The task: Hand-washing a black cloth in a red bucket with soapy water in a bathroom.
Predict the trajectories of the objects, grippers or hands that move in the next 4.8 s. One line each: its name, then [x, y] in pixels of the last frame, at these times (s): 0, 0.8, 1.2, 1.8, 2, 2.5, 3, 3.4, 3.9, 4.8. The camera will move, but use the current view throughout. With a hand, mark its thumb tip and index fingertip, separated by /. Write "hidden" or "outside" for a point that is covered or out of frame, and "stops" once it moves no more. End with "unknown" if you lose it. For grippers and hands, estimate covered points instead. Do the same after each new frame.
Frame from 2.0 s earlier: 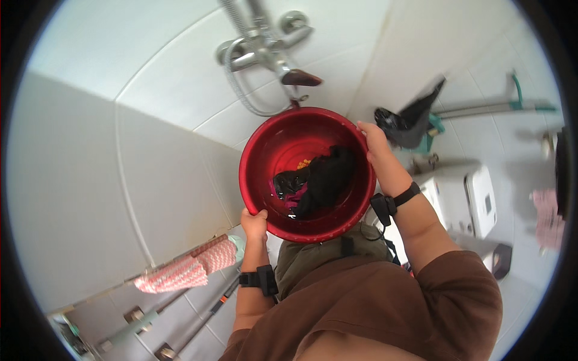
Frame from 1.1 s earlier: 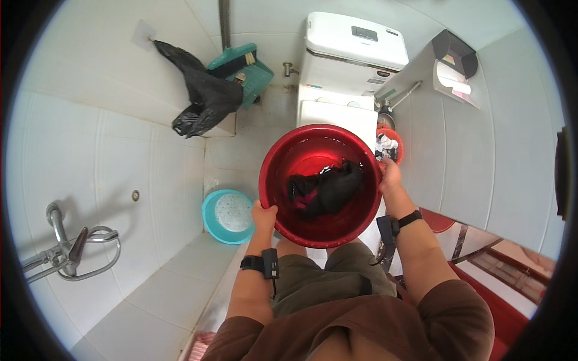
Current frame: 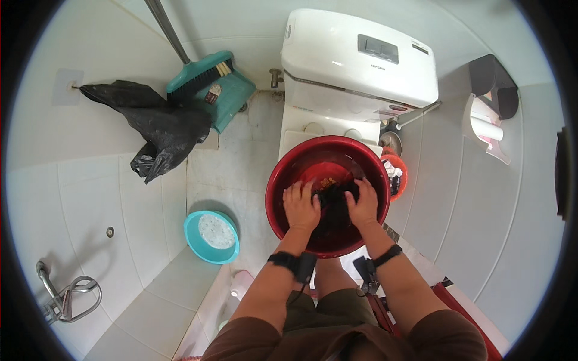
black cloth with magenta trim: [332, 206] [331, 200] [336, 192] [332, 205] [333, 207] [338, 191] [335, 194] [331, 198] [330, 190] [334, 201]
left hand: [316, 197]/[310, 181] [321, 183]/[316, 184] [325, 193]/[320, 198] [331, 203]/[324, 191] [330, 194]/[325, 185] [334, 179]/[330, 181] [324, 194]/[317, 184] [323, 182]/[320, 181] [318, 173]/[314, 180] [327, 180]/[321, 180]
right hand: [348, 194]/[357, 180] [337, 173]/[342, 175] [347, 193]/[355, 197] [337, 195]/[342, 180] [337, 187]/[345, 177] [354, 183]/[357, 185] [328, 190]/[330, 172] [328, 176]/[332, 167] [342, 180]/[352, 184] [335, 178]/[341, 173]

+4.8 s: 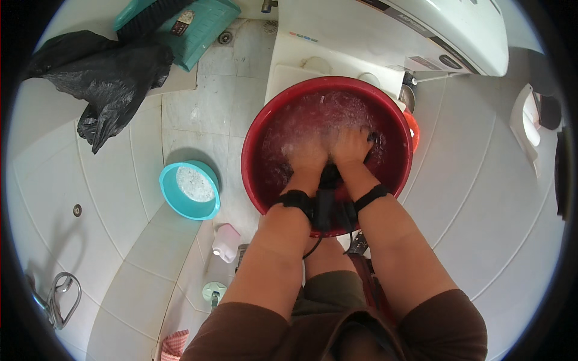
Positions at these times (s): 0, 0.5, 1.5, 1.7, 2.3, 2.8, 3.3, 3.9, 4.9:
black cloth with magenta trim: [331, 165] [338, 151] [328, 163] [327, 148] [326, 146] [327, 163] [327, 147] [329, 145] [334, 162]
left hand: [324, 137]/[316, 135] [308, 133]/[309, 140] [321, 135]/[314, 130] [307, 110]/[302, 116] [321, 155]/[318, 137] [326, 136]/[317, 126] [313, 119]/[311, 115] [328, 155]/[323, 132] [315, 148]/[319, 136]
right hand: [334, 135]/[342, 128] [352, 150]/[364, 157] [331, 129]/[337, 128] [340, 118]/[344, 119] [332, 152]/[337, 131] [331, 135]/[336, 129] [346, 131]/[356, 128] [328, 150]/[334, 128] [344, 170]/[355, 157]

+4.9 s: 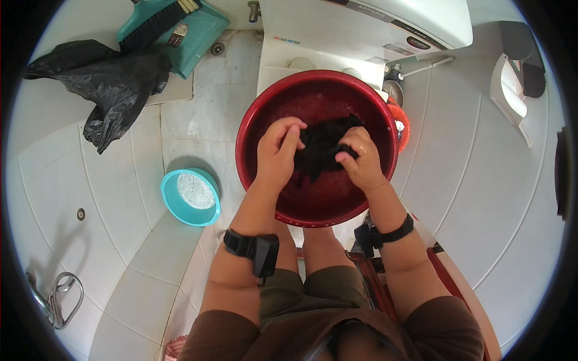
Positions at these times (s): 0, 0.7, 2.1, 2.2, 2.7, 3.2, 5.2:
black cloth with magenta trim: [322, 147] [320, 142] [317, 147] [316, 147] [318, 150] [321, 135] [318, 146]
left hand: [303, 134]/[305, 123] [317, 144]/[307, 126] [313, 148]/[308, 127] [310, 143]/[308, 124] [313, 117]/[305, 110] [308, 135]/[297, 114] [314, 145]/[304, 128]
right hand: [333, 154]/[342, 142] [318, 144]/[326, 125] [316, 153]/[323, 132] [315, 145]/[321, 127] [322, 119]/[331, 110] [335, 158]/[345, 151] [324, 141]/[329, 124]

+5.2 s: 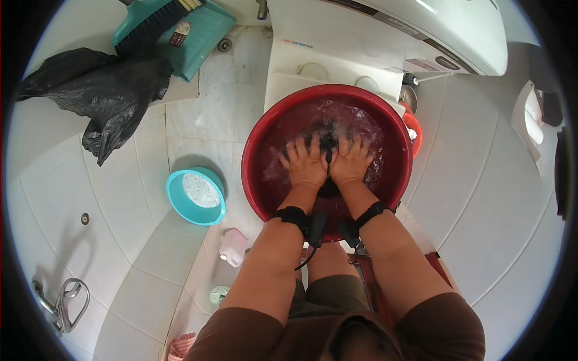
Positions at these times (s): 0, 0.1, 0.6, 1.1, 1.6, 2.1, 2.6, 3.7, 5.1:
left hand: [324, 155]/[315, 136] [323, 152]/[315, 136] [327, 114]/[321, 119] [326, 157]/[320, 138] [326, 149]/[319, 139] [327, 129]/[323, 124] [322, 182]/[321, 167] [322, 114]/[310, 109] [330, 120]/[320, 113]
right hand: [335, 151]/[341, 133] [336, 143]/[343, 130] [351, 116]/[350, 125] [342, 162]/[351, 161] [332, 147]/[338, 135] [341, 131]/[345, 127] [333, 196]/[341, 188] [342, 122]/[349, 125] [342, 120]/[348, 119]

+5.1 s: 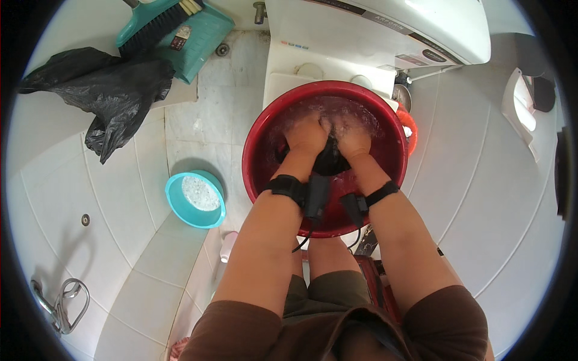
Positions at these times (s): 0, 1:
left hand: [324, 120]/[315, 114] [323, 161]/[312, 141]
right hand: [336, 119]/[342, 119] [323, 157]/[327, 141]

